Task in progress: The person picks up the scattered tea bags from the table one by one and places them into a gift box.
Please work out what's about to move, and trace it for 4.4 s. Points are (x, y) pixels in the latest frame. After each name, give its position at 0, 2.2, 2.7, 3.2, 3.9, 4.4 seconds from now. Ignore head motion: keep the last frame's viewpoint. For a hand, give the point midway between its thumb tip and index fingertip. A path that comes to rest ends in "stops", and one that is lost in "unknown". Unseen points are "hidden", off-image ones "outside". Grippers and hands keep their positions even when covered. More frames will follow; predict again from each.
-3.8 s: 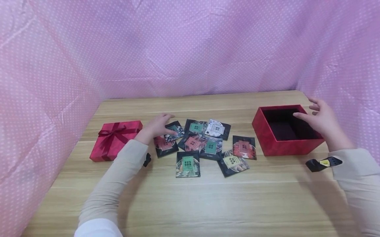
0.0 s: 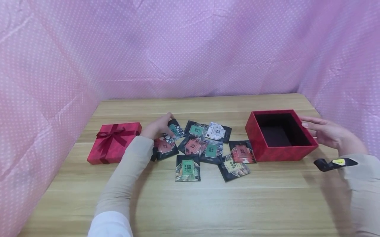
black tea bag with green label and white flowers: (174, 130) (170, 132) (173, 130) (182, 131) (196, 126) (211, 125)
left hand: (173, 127) (160, 126) (163, 125) (170, 126) (185, 122) (200, 119)

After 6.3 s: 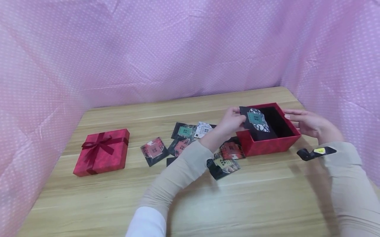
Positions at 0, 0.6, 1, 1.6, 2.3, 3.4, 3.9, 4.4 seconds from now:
black tea bag with green label and white flowers: (255, 119) (267, 124) (262, 136) stops
left hand: (245, 115) (259, 119) (260, 119) (246, 116) (234, 132) (235, 145) stops

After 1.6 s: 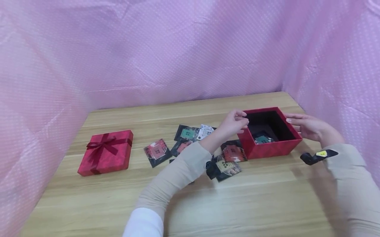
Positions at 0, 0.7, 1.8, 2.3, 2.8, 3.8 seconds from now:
left hand: (248, 118) (236, 135) (237, 147) (238, 148) (239, 146) (235, 146)

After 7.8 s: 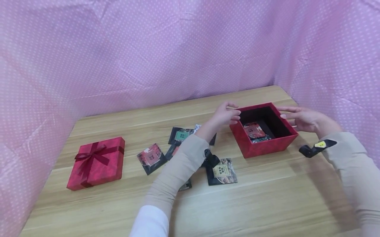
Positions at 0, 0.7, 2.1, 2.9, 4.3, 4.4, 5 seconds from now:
black tea bag with yellow label: (221, 172) (221, 172) (222, 172) (222, 173) (229, 172) (229, 171) (228, 164)
left hand: (239, 109) (238, 130) (224, 170) (226, 171) (229, 163) (229, 162) (227, 155)

